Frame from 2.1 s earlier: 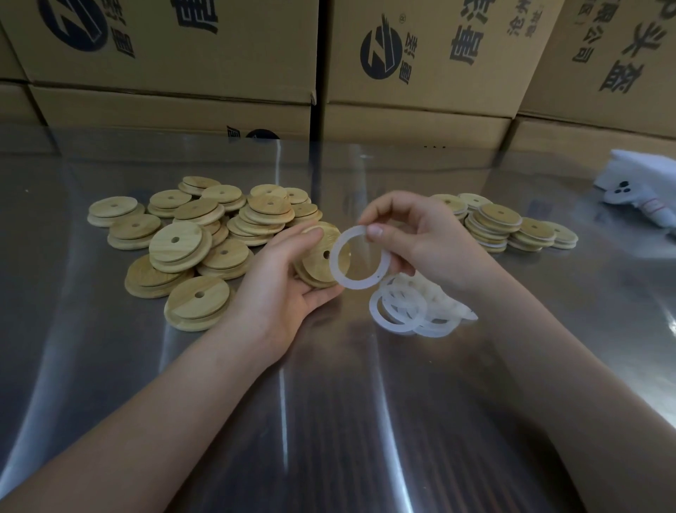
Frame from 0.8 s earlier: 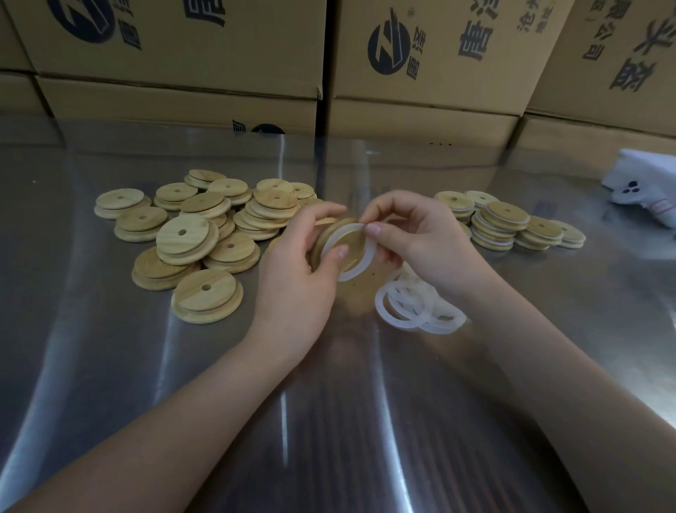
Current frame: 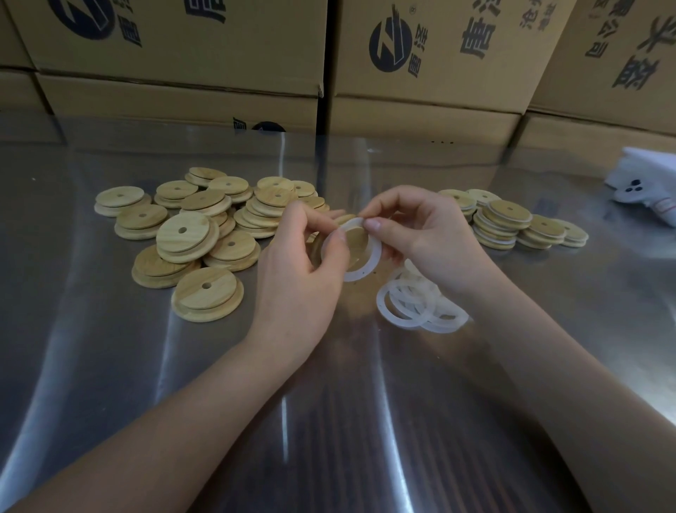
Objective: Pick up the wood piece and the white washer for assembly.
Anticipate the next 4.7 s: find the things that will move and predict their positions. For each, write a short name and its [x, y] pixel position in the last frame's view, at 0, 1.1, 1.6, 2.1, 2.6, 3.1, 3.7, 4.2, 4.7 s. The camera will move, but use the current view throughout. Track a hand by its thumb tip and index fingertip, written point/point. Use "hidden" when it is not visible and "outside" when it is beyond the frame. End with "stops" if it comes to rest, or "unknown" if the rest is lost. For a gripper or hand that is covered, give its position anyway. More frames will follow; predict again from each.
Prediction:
round wooden lid with hole: [341, 243] [345, 248] [337, 244] [337, 244] [329, 234] [320, 236] [320, 227] [330, 229] [329, 225]
white silicone washer ring: [353, 250] [348, 250] [338, 243] [338, 242] [337, 245] [322, 242] [326, 232] [334, 234] [334, 230]
left hand: [341, 233]/[337, 232] [347, 241]/[353, 218] [331, 234]/[335, 214] [328, 236]/[332, 212] [346, 244]/[350, 213] [340, 248]/[341, 224] [330, 239]/[324, 223] [337, 248]/[327, 231] [339, 239]/[330, 210]
right hand: [365, 221]/[362, 219] [364, 223]/[358, 212] [364, 224]/[360, 215] [366, 229]/[359, 221] [362, 228]/[362, 221] [350, 239]/[349, 232] [359, 227]/[359, 224] [370, 226]/[367, 224] [365, 224]/[363, 221]

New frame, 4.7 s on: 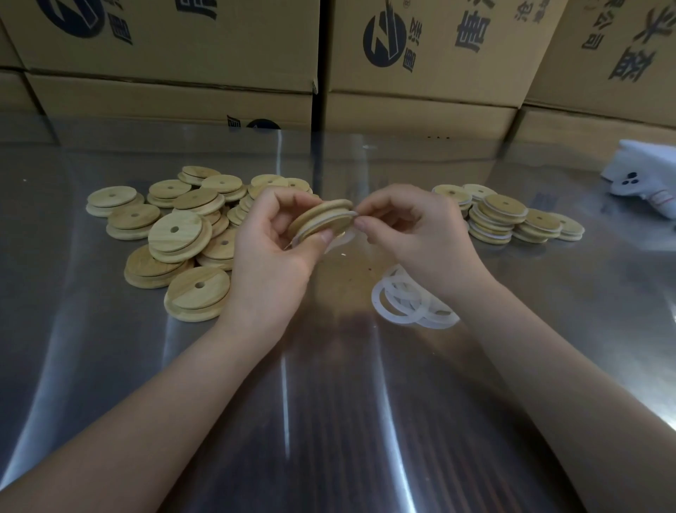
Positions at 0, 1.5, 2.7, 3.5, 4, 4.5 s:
round wooden lid with hole: [321, 222] [317, 235] [320, 239] stops
white silicone washer ring: [326, 227] [320, 240] [322, 246] [325, 237] stops
left hand: [332, 236]/[322, 207] [336, 244]/[339, 212] [350, 245]/[345, 213] [343, 241]/[336, 215] [334, 247]/[338, 228] [330, 250]/[338, 226]
right hand: [358, 221]/[356, 218] [349, 233]/[351, 236] [354, 239]/[352, 236] [352, 234]/[356, 235] [355, 235]/[358, 237] [358, 233]/[360, 234]

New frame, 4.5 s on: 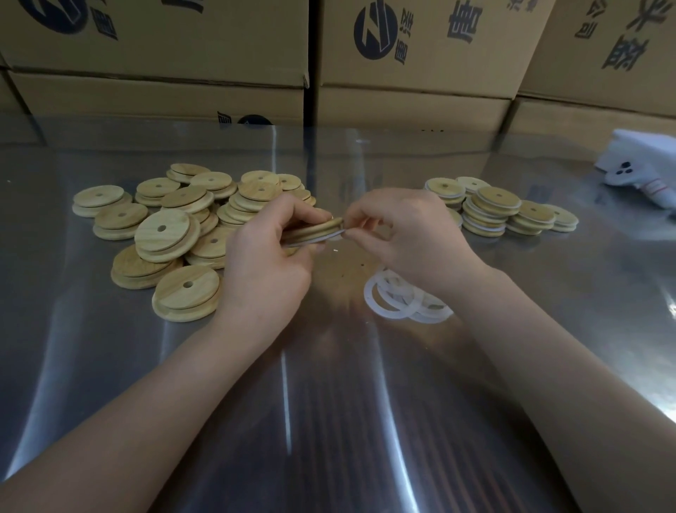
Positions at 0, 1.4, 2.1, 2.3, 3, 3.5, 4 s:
left hand: [320, 246]/[327, 222] [322, 240]/[337, 212] [324, 242]/[335, 213] [326, 237]/[331, 211] [309, 217]/[303, 193] [310, 222]/[312, 201] [304, 211]/[316, 206]
right hand: [349, 228]/[350, 229] [342, 229]/[342, 231] [341, 227]/[344, 229] [342, 227]/[345, 227] [342, 219]/[344, 224] [344, 223]/[346, 229] [342, 217]/[334, 223]

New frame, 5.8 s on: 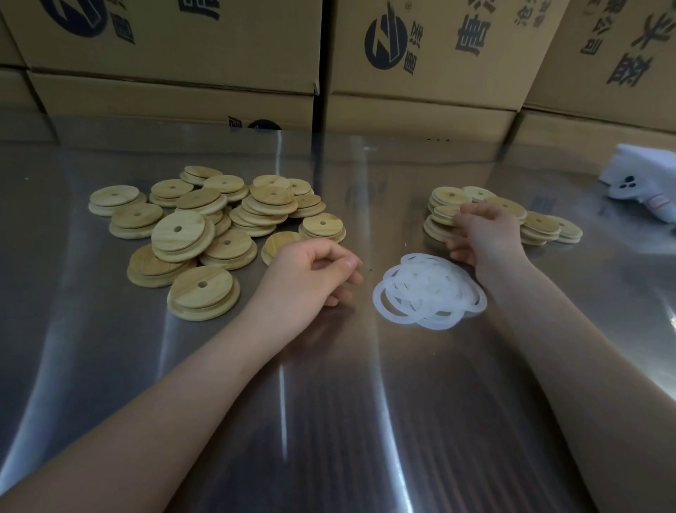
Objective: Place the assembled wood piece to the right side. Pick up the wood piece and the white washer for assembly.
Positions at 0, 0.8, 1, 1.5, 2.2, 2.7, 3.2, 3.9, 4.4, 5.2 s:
white silicone washer ring: [449, 217] [458, 221] stops
round wooden lid with hole: [283, 248] [293, 250] [296, 252] [311, 269] [324, 269] [329, 261] [342, 257] [348, 255] [343, 253] [338, 247]
white silicone washer ring: [400, 300] [400, 300] [400, 300] [400, 301] [372, 286] [361, 261] [352, 249] [350, 252] [347, 254] [339, 246]
left hand: [349, 260]/[358, 268] [313, 262]/[302, 230] [316, 267]/[301, 233] [327, 271]/[307, 229] [356, 276]/[319, 252] [349, 276]/[333, 230] [325, 217]/[348, 230] [345, 254]/[356, 228] [339, 247]/[356, 212] [326, 238]/[349, 213]
right hand: [459, 217]/[461, 210] [422, 222]/[412, 226] [383, 263]/[381, 268] [379, 283]/[384, 283] [363, 258]/[369, 260] [368, 234]/[372, 235] [368, 226]/[366, 225] [359, 225]/[360, 228] stops

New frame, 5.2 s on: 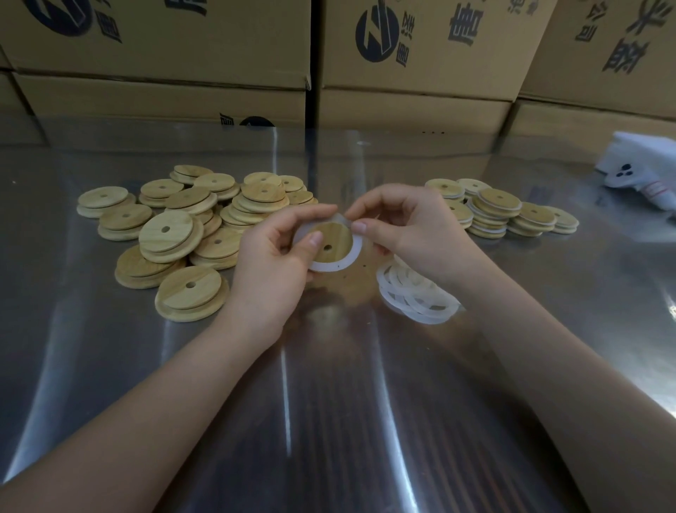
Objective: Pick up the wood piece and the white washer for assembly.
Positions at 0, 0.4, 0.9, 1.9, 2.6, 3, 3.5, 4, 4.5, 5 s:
round wooden lid with hole: [327, 243] [317, 239] [315, 246] [314, 243] [312, 239] [315, 234] [315, 236] [306, 231] [306, 225] [305, 225]
white silicone washer ring: [328, 242] [316, 236] [319, 252] [319, 251] [315, 245] [319, 241] [317, 244] [309, 238] [312, 234] [313, 231]
left hand: [316, 234]/[338, 208] [311, 231]/[317, 206] [330, 245]/[324, 220] [329, 248]/[319, 223] [314, 227]/[316, 211] [316, 223]/[321, 205] [329, 232]/[329, 210] [321, 232]/[314, 206] [326, 233]/[310, 207] [325, 235]/[310, 216]
right hand: [352, 226]/[349, 221] [344, 227]/[340, 209] [340, 234]/[332, 227] [340, 235]/[330, 229] [339, 231]/[340, 231] [346, 226]/[345, 226] [347, 231]/[344, 226] [332, 239]/[337, 226] [338, 228]/[339, 228] [341, 230]/[341, 227]

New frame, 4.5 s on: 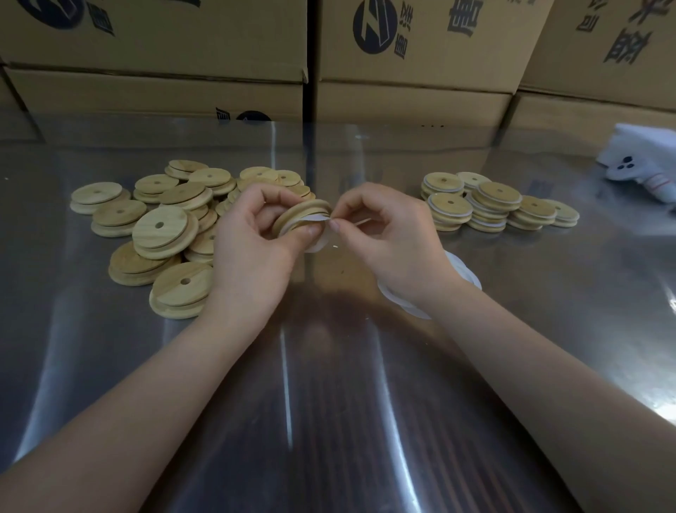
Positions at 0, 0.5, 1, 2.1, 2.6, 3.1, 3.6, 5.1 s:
left hand: [322, 228]/[306, 201] [322, 230]/[306, 210] [319, 238]/[306, 218] [312, 216]/[318, 196] [316, 217]/[328, 192] [335, 232]/[334, 199] [317, 221]/[314, 202] [316, 230]/[316, 202]
right hand: [335, 222]/[336, 222] [338, 225]/[338, 222] [340, 226]/[342, 224] [337, 219]/[339, 220] [348, 215]/[350, 219] [340, 223]/[340, 225] [336, 224]/[338, 221] [334, 215]/[335, 214]

